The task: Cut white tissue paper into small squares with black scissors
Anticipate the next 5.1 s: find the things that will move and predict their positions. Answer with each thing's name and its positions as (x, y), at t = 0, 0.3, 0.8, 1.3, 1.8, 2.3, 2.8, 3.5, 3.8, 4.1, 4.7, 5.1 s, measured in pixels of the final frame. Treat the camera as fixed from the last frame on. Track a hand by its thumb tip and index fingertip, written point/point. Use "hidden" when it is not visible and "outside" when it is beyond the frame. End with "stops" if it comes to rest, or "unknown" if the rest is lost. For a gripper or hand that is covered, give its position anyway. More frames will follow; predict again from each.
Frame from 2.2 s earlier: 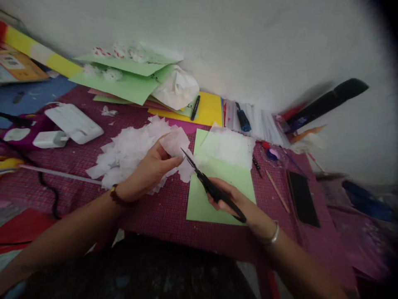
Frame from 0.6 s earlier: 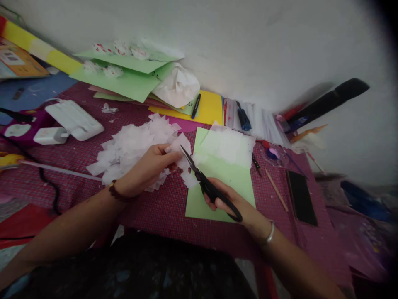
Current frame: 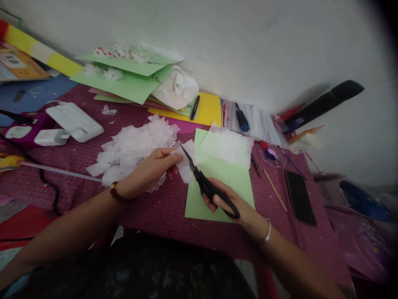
black scissors: (206, 183) (205, 183) (220, 193) (206, 184) (203, 170) (201, 176) (202, 167) (196, 163) (196, 166) (195, 163) (219, 172) (223, 174)
small folded white tissue piece: (185, 154) (184, 155) (184, 150) (181, 156) (173, 142) (172, 146) (170, 146) (164, 141) (165, 143) (154, 133) hidden hidden
left hand: (184, 156)/(179, 167) (184, 156)/(178, 167) (185, 156)/(181, 159) (185, 157)/(177, 163) (175, 150)/(167, 156) (174, 152)/(170, 155) (172, 154)/(167, 155) (170, 143)/(161, 149) (170, 146)/(163, 151) (159, 134)/(157, 140) (187, 170)/(183, 173) (190, 173)/(183, 174)
right hand: (211, 200)/(201, 194) (207, 198)/(203, 196) (232, 211)/(213, 204) (210, 204)/(197, 190) (207, 182)/(196, 174) (194, 191)/(189, 170) (198, 181)/(193, 165) (199, 180)/(191, 171) (190, 179)/(188, 163) (197, 177)/(188, 170) (233, 188)/(212, 179) (233, 188)/(216, 181)

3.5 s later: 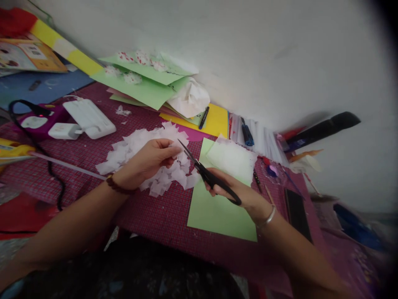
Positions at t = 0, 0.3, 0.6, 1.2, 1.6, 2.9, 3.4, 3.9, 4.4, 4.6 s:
black scissors: (206, 174) (204, 175) (205, 173) (228, 184) (231, 187) (209, 169) (209, 165) (204, 175) (202, 173) (201, 170)
small folded white tissue piece: (177, 148) (178, 150) (169, 140) hidden hidden hidden hidden hidden hidden hidden
white tissue strip: hidden hidden hidden (197, 176) (203, 176) (183, 144) (178, 139) (167, 149) (168, 158) (168, 158)
left hand: (183, 151)/(173, 156) (182, 154)/(175, 157) (174, 141)/(170, 146) (195, 178)/(190, 181) (197, 182)/(191, 182) (184, 144)/(182, 150) (174, 142)/(172, 150) (169, 144)/(169, 157) (177, 153)/(176, 167) (177, 153)/(177, 167)
right hand: (211, 191)/(199, 180) (199, 188)/(195, 171) (208, 187)/(196, 179) (242, 203)/(219, 190) (241, 202)/(223, 193) (208, 184)/(203, 172) (217, 180)/(203, 173) (213, 191)/(200, 184) (211, 187)/(198, 182) (209, 185)/(198, 181)

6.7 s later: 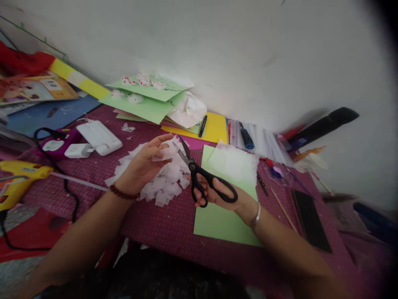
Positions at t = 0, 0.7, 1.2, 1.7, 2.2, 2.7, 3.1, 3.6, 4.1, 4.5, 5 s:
black scissors: (200, 174) (206, 181) (203, 180) (203, 179) (244, 186) (244, 187) (244, 189) (243, 190) (215, 186) (212, 181) (212, 174)
white tissue strip: hidden hidden hidden hidden (207, 182) (212, 182) (214, 181) (207, 158) (187, 153) (182, 153) (179, 153)
left hand: (167, 155)/(173, 137) (174, 149)/(167, 130) (179, 161)/(178, 137) (177, 160)/(175, 159) (167, 145)/(165, 146) (206, 183)/(202, 185) (209, 175)/(202, 177) (205, 159)/(200, 157) (189, 159)/(186, 144) (182, 161)/(181, 146) (179, 159)/(175, 170)
right hand: (212, 181)/(194, 186) (213, 195)/(202, 192) (199, 196)/(194, 179) (211, 194)/(197, 188) (259, 200)/(235, 194) (255, 197)/(233, 193) (253, 199)/(234, 195) (253, 208)/(235, 198) (212, 202)/(203, 180) (207, 195)/(200, 178) (213, 188)/(205, 179)

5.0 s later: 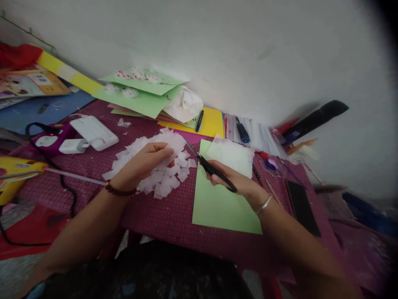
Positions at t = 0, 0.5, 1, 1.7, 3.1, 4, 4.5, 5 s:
black scissors: (209, 166) (204, 170) (206, 167) (202, 169) (212, 182) (217, 212) (220, 208) (222, 210)
left hand: (177, 152)/(173, 162) (180, 154)/(175, 164) (171, 148)/(164, 152) (172, 151)/(167, 155) (186, 168)/(193, 150) (199, 171)/(198, 174) (196, 161)/(194, 162) unknown
right hand: (210, 179)/(202, 172) (206, 184)/(198, 177) (209, 180)/(200, 174) (198, 183)/(195, 169) (226, 198)/(207, 185) (240, 224)/(226, 205) (240, 225)/(229, 204) (261, 172)/(256, 166)

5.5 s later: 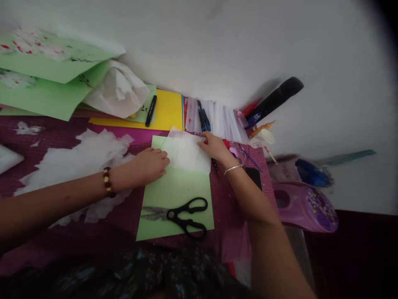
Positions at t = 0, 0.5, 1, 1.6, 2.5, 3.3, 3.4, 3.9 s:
white tissue sheet: (187, 151) (188, 150) (192, 168) (189, 210) (176, 196) (179, 205) (179, 208) (175, 206)
left hand: (165, 166)/(165, 166) (174, 133)/(173, 127) (167, 169)/(190, 171) (167, 180)/(183, 188) (165, 203)/(165, 193) (156, 199)/(155, 203) (156, 200)/(154, 203) (152, 190)/(152, 197)
right hand: (198, 143)/(198, 136) (200, 138)/(198, 124) (215, 159)/(211, 137) (199, 188)/(196, 172) (188, 199)/(186, 192) (196, 194)/(193, 196) (196, 194)/(194, 197) (197, 195)/(194, 200)

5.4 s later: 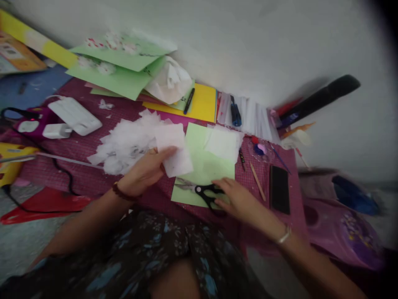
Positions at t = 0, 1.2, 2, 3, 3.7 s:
black scissors: (201, 190) (203, 178) stops
white tissue sheet: (173, 149) (169, 144) (168, 145) (177, 155) (190, 169)
left hand: (178, 147)/(180, 146) (179, 154)/(174, 143) (172, 146)/(165, 135) (173, 147)/(174, 146) (189, 159)/(190, 160)
right hand: (218, 194)/(211, 182) (205, 197)/(194, 172) (204, 198)/(195, 175) (200, 193)/(196, 176) (208, 192)/(198, 181)

